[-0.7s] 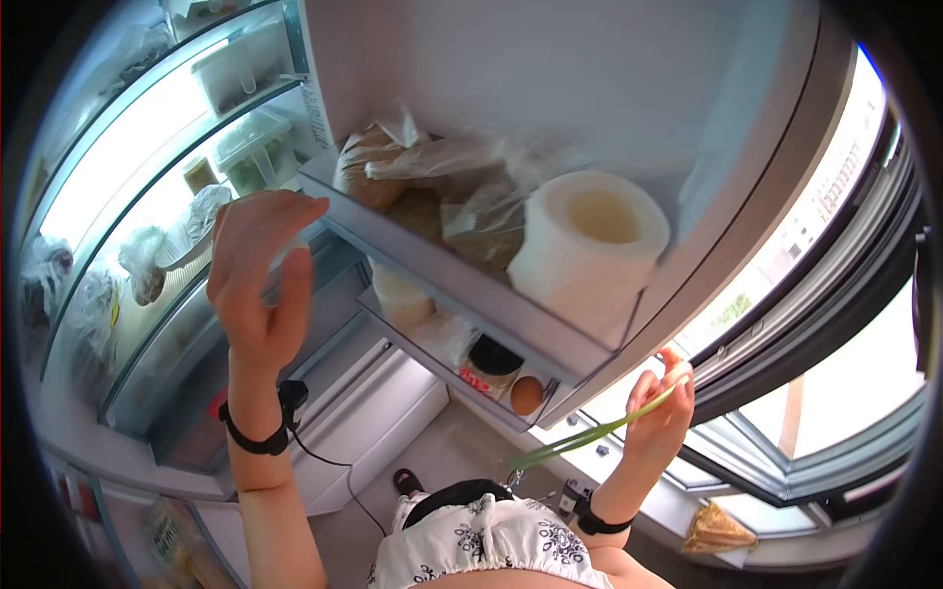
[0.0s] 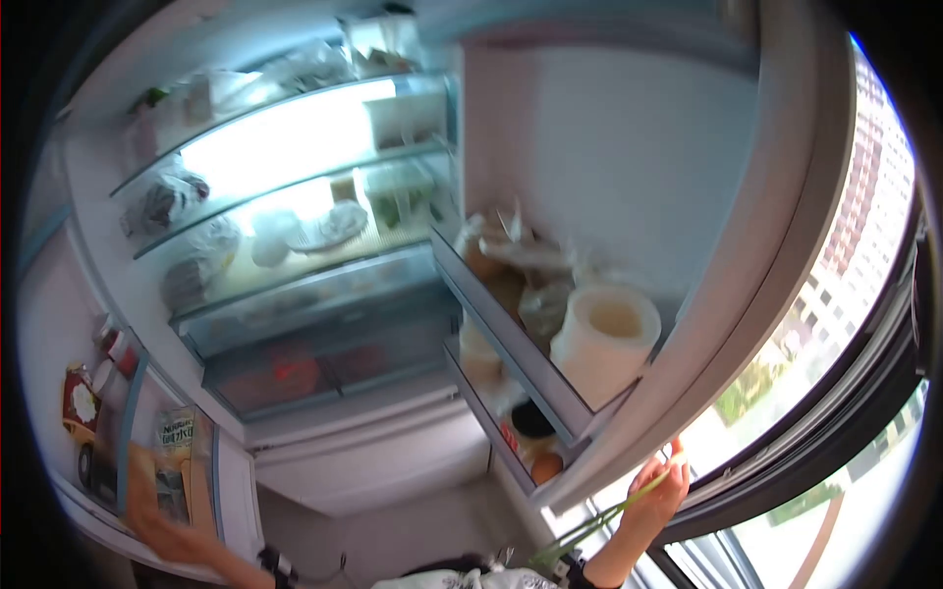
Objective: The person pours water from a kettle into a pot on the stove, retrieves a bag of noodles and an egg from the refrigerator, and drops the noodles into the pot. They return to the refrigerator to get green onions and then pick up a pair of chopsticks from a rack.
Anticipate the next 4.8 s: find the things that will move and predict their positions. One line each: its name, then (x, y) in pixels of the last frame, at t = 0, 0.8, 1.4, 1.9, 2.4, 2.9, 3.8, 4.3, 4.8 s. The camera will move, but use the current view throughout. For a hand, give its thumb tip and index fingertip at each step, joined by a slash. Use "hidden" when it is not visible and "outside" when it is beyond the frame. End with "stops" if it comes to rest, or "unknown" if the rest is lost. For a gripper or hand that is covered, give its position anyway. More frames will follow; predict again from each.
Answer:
green onion: (597, 521) (490, 565) (372, 587) (365, 475) (376, 452) outside hidden hidden hidden
white left refrigerator door: (111, 412) (71, 399) (85, 434) (135, 370) (166, 333) (194, 346) hidden hidden hidden
white right refrigerator door: (619, 258) (539, 244) (352, 264) (383, 229) (379, 284) (391, 272) hidden hidden hidden
left hand: (158, 504)/(134, 494) (147, 562)/(130, 553) (160, 566)/(175, 579) (240, 549)/(252, 550) (303, 423)/(320, 415) (310, 377)/(323, 374) unknown
right hand: (682, 463)/(671, 437) (598, 539)/(579, 540) (391, 550)/(397, 558) (369, 425)/(363, 429) (372, 404)/(368, 403) (565, 588)/(551, 583) unknown

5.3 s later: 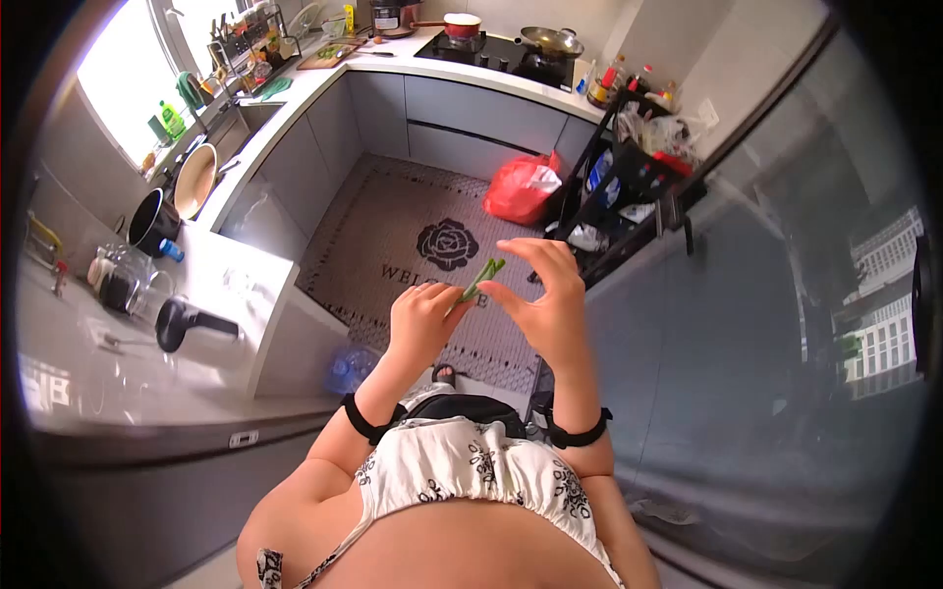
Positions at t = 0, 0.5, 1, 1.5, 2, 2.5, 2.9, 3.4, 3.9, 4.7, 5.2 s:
green onion: (474, 286) (406, 176) (323, 129) (303, 102) (309, 86) (316, 84) (322, 82) (310, 89) (318, 80) stops
pair of dark chopsticks: hidden hidden hidden hidden hidden hidden hidden (208, 34) (208, 34) (193, 43) outside
left hand: (469, 306)/(459, 301) (407, 158)/(401, 158) (340, 94)/(336, 103) (316, 73)/(314, 79) (322, 58)/(320, 64) (328, 55)/(326, 61) (333, 52)/(332, 59) (317, 60)/(311, 68) (302, 47)/(292, 53) (194, 41)/(187, 52) outside
right hand: (489, 281)/(509, 253) (492, 114)/(499, 124) (493, 75)/(491, 74) (481, 53)/(490, 53) (482, 54)/(488, 53) (482, 52)/(491, 52) (480, 51)/(490, 53) (477, 63)/(482, 70) (439, 70)/(442, 76) (414, 60)/(419, 66) (375, 7)/(380, 4)

